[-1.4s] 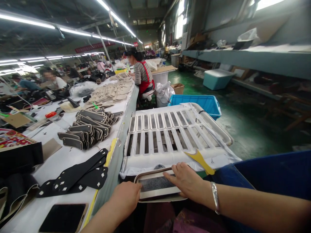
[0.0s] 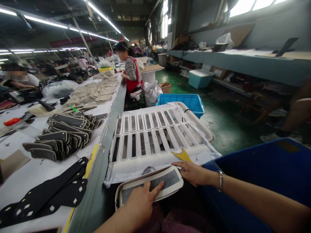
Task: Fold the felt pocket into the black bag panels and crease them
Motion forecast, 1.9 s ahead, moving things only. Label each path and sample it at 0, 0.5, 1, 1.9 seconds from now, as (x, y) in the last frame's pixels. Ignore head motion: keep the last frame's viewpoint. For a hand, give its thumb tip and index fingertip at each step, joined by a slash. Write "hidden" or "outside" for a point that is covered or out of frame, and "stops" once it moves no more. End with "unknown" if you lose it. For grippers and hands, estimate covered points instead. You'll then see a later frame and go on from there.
left hand: (151, 204)/(163, 182) (146, 201)/(161, 183) (146, 201)/(161, 184) (150, 211)/(161, 181)

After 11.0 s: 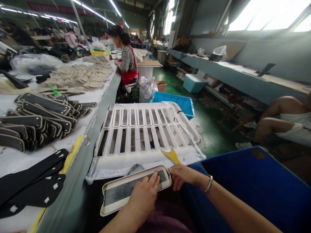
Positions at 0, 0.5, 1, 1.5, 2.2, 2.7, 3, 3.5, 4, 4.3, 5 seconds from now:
black bag with cream-edged grey felt panel: (136, 188) (134, 187) (139, 185) (141, 197) (149, 202) (146, 204) (147, 202) (147, 198) (145, 200) (144, 198) (139, 194)
left hand: (151, 191)/(159, 177) (151, 190)/(159, 177) (98, 198)/(96, 194) (112, 195)/(114, 182) (158, 190)/(167, 191) (162, 191)/(167, 183) (161, 191)/(167, 182) (149, 186)/(155, 189) (145, 191)/(155, 185) (134, 191)/(147, 185) (116, 190)/(129, 183)
right hand: (167, 169)/(169, 182) (163, 172)/(168, 177) (164, 178)/(163, 175) (171, 194)/(163, 183) (173, 183)/(171, 187) (173, 190)/(174, 192) (171, 185)/(171, 186) (169, 185)/(166, 182) (155, 187)/(150, 186) (152, 185)/(147, 185) (127, 184)/(128, 189)

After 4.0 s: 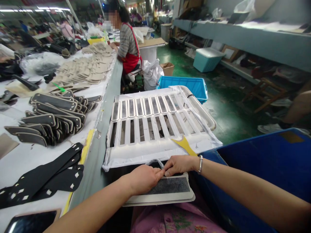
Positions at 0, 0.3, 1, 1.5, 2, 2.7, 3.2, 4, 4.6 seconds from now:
black bag with cream-edged grey felt panel: (158, 189) (156, 187) (151, 184) (148, 183) (153, 179) (152, 183) (150, 187) (149, 186) (150, 182)
left hand: (157, 180)/(167, 174) (146, 181)/(159, 175) (129, 179)/(141, 173) (118, 181)/(126, 175) (125, 179)/(128, 176) (174, 194)/(176, 193) (173, 188)/(174, 190) (170, 189)/(172, 192) (171, 187)/(172, 188)
right hand: (167, 177)/(162, 176) (164, 175)/(159, 175) (139, 174)/(140, 179) (125, 177)/(131, 181) (149, 169)/(148, 172) (189, 189)/(186, 191) (186, 186)/(185, 190) (189, 191)/(186, 193) (186, 186)/(183, 185)

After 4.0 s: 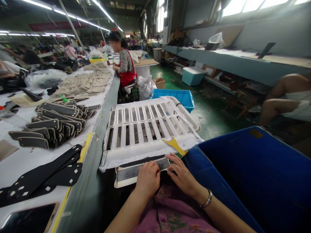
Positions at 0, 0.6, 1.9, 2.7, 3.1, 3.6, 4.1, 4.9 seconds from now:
black bag with cream-edged grey felt panel: (140, 171) (141, 168) (144, 167) (141, 167) (142, 168) (159, 166) (152, 166) (152, 163)
yellow plastic scraper: (175, 145) (175, 145) (175, 145) (175, 145) (175, 145) (174, 145) (173, 150) (171, 163)
left hand: (158, 172)/(159, 174) (158, 170)/(159, 171) (128, 178)/(128, 180) (111, 182)/(113, 182) (122, 178)/(122, 163) (165, 176)/(159, 155) (161, 172)/(161, 155) (165, 142)/(172, 152)
right hand: (172, 171)/(170, 173) (169, 168)/(167, 168) (148, 186)/(140, 175) (123, 195)/(116, 182) (150, 185)/(143, 174) (179, 152)/(179, 143) unknown

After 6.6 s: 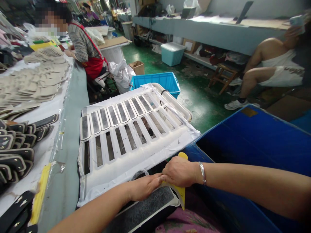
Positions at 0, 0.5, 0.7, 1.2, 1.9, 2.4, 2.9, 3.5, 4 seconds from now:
black bag with cream-edged grey felt panel: (143, 210) (146, 211) (145, 215) (139, 214) (133, 216) (134, 219) (131, 220) (129, 219) (129, 216)
yellow plastic scraper: (180, 186) (186, 192) (188, 198) (205, 189) (204, 214) (200, 208) (196, 207) (193, 209) (192, 209)
left hand: (164, 177)/(173, 182) (169, 182)/(170, 181) (169, 186)/(168, 180) (166, 180)/(169, 183) (175, 208)/(164, 175) (164, 201)/(170, 172) (162, 201)/(174, 178) (176, 223)/(167, 177) (173, 221)/(166, 173)
right hand: (160, 177)/(169, 177) (164, 186)/(175, 183) (165, 189)/(175, 186) (194, 174)/(200, 192) (192, 211)/(191, 204) (183, 204)/(186, 203) (177, 203)/(179, 203) (174, 201)/(175, 199) (172, 200)/(174, 199)

